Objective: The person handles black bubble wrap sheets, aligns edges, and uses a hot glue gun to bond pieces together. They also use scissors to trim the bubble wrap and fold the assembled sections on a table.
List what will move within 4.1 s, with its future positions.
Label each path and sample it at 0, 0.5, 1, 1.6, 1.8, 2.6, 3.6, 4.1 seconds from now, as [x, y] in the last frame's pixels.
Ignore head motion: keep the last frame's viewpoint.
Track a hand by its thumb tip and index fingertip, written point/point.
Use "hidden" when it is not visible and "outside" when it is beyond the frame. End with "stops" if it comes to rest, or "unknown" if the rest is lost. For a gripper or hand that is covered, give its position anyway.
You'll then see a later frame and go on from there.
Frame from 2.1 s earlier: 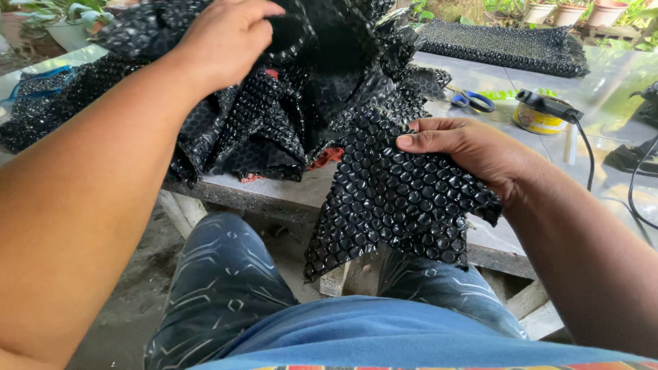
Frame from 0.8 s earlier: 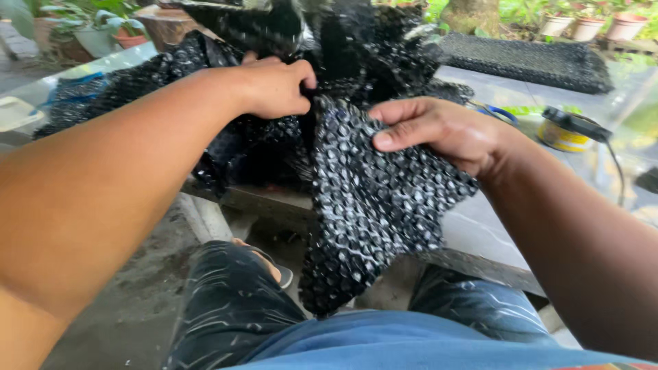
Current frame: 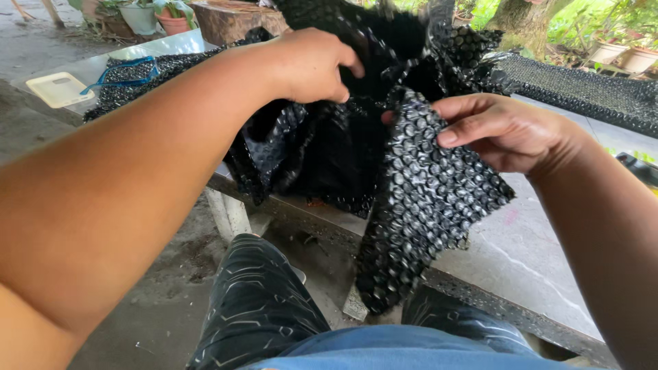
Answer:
small folded black bubble wrap piece: [424, 195] [487, 243] [506, 272] [437, 251] [406, 229] [400, 154] [389, 157] [380, 151]
ruffled black bubble wrap assembly: [344, 103] [358, 100] [368, 101] [372, 93] [367, 91] [347, 83] [355, 83] [347, 74]
left hand: [342, 97]/[355, 73] [366, 206]/[367, 133] [353, 179]/[350, 159] [309, 35]/[303, 34] unknown
right hand: [440, 139]/[416, 125] [505, 187]/[454, 163] [521, 213]/[471, 190] [435, 195]/[417, 183] [405, 172]/[384, 160] [410, 98]/[371, 85] [383, 119]/[396, 101] [364, 100]/[372, 88]

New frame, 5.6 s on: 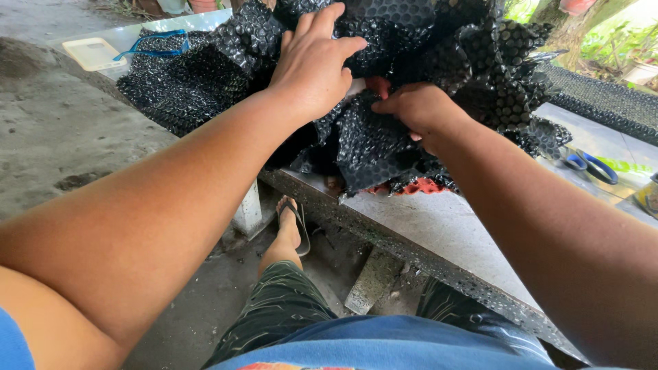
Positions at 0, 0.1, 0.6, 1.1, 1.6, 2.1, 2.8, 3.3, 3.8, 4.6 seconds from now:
small folded black bubble wrap piece: [372, 146] [378, 141] [377, 143] [375, 140] [375, 140] [375, 140] [376, 146] [405, 163] [416, 160] [389, 148]
left hand: [343, 74]/[361, 43] [343, 73]/[360, 43] [358, 106]/[356, 46] [355, 114]/[356, 40] [355, 113]/[357, 40] [355, 106]/[359, 40] [357, 91]/[362, 49] [396, 81]/[419, 87] [394, 46]/[429, 35] [389, 52]/[419, 32]
right hand: [375, 108]/[380, 108] [380, 104]/[384, 103] [379, 97]/[388, 97] [436, 50]/[427, 41] [436, 68]/[434, 44] [452, 56]/[440, 55] [371, 111]/[383, 103] [404, 116]/[407, 112] [412, 115]/[413, 116] [397, 109]/[410, 94]

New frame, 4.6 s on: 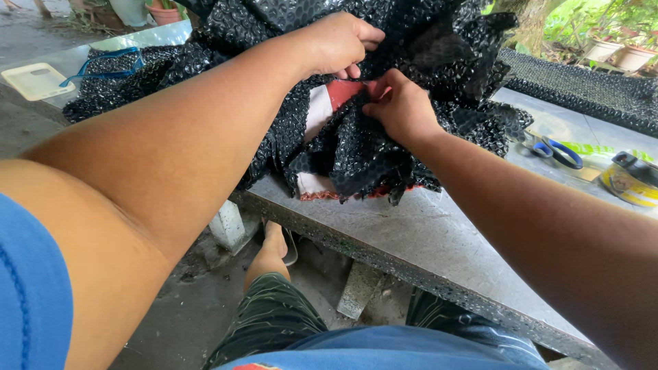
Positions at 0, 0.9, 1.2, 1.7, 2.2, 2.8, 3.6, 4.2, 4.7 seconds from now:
small folded black bubble wrap piece: [362, 152] [345, 157] [341, 158] [341, 156] [356, 148] [365, 169] [364, 162] [378, 168] [378, 168]
ruffled black bubble wrap assembly: [355, 77] [350, 80] [347, 82] [347, 73] [351, 72] [345, 79] [358, 78] [371, 86] [365, 87]
left hand: [352, 55]/[381, 32] [351, 64]/[378, 40] [350, 82]/[379, 53] [348, 81]/[376, 52] [346, 80]/[375, 50] [388, 137]/[365, 129] [386, 146]/[373, 94] [367, 84]/[374, 75] [350, 70]/[356, 55]
right hand: [367, 111]/[378, 94] [359, 126]/[355, 102] [357, 132]/[353, 111] [361, 133]/[365, 107] [394, 101]/[400, 100] [421, 135]/[436, 164] [433, 167]/[438, 181] [435, 167]/[441, 183] [433, 164]/[443, 187]

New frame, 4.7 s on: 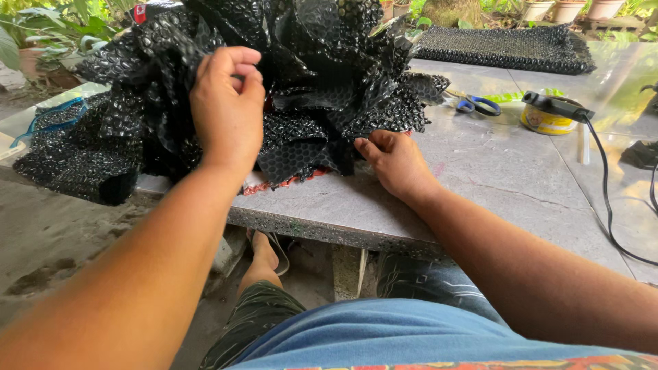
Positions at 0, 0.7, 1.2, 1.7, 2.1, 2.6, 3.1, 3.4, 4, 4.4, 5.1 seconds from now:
ruffled black bubble wrap assembly: [272, 87] [261, 101] stops
left hand: [256, 75]/[256, 62] [371, 171]/[372, 170] [378, 135]/[383, 140] [341, 134]/[342, 147] [344, 133]/[356, 137] [350, 132]/[370, 136] [344, 130]/[367, 133] [357, 132]/[380, 137] [350, 132]/[374, 134] [351, 132]/[376, 133] [378, 149]/[386, 150]
right hand: [361, 142]/[376, 160] [387, 144]/[393, 163] [426, 146]/[424, 151] [377, 174]/[378, 168] [374, 173]/[373, 167] [398, 157]/[396, 173] [371, 180]/[367, 172] [371, 189]/[369, 181] [379, 177]/[374, 171] [389, 174]/[394, 171] [383, 156]/[391, 168]

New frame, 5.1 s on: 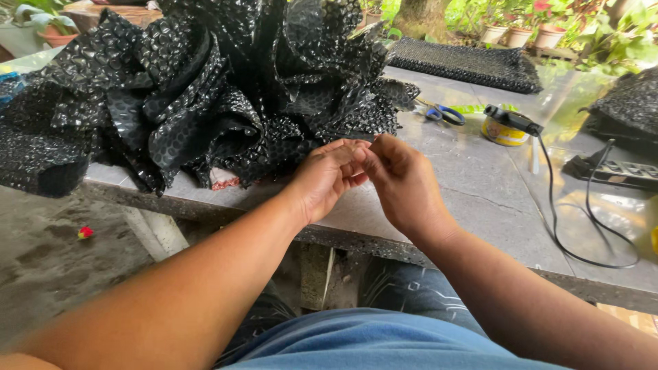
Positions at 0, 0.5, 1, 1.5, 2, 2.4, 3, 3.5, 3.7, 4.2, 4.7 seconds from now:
ruffled black bubble wrap assembly: [236, 87] [236, 87] [248, 99] [249, 90] [265, 72] stops
left hand: [355, 147]/[363, 149] [351, 97]/[358, 105] [196, 3]/outside [193, 14]/outside [367, 82]/[375, 69] [391, 107]/[394, 110] [422, 115]/[412, 123] [429, 105]/[420, 132] [433, 113]/[429, 128] [421, 118]/[425, 128] [401, 100]/[400, 121]
right hand: [362, 154]/[368, 167] [373, 137]/[380, 139] [303, 125]/[324, 138] [302, 111]/[318, 125] [357, 112]/[350, 104] [412, 89]/[405, 95] [456, 102]/[451, 106] [444, 118]/[451, 122] [445, 120]/[449, 126] [435, 119]/[424, 120] [412, 123]/[402, 124]

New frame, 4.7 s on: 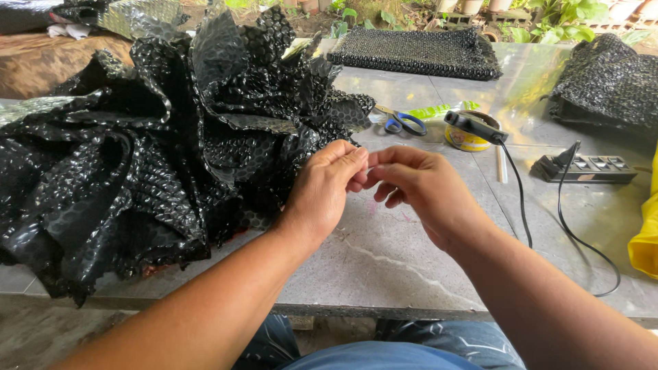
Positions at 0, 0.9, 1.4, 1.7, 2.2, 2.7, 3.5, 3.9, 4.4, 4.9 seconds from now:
large black bubble wrap sheet: outside outside outside outside outside hidden [295, 291] [293, 300] [311, 297] [326, 279]
left hand: [362, 148]/[365, 172] [378, 151]/[362, 187] [90, 28]/[106, 41] outside outside [150, 59]/[147, 24] [366, 257]/[340, 198] [347, 253]/[320, 226] [322, 251]/[303, 212] [301, 245]/[281, 205]
right hand: [380, 170]/[368, 171] [362, 159]/[363, 173] [304, 155]/[307, 173] [266, 160]/[272, 177] [250, 175]/[257, 191] [311, 172]/[306, 187] [429, 206]/[419, 198] [414, 211]/[432, 172] [424, 202]/[427, 161] [468, 159]/[460, 135]

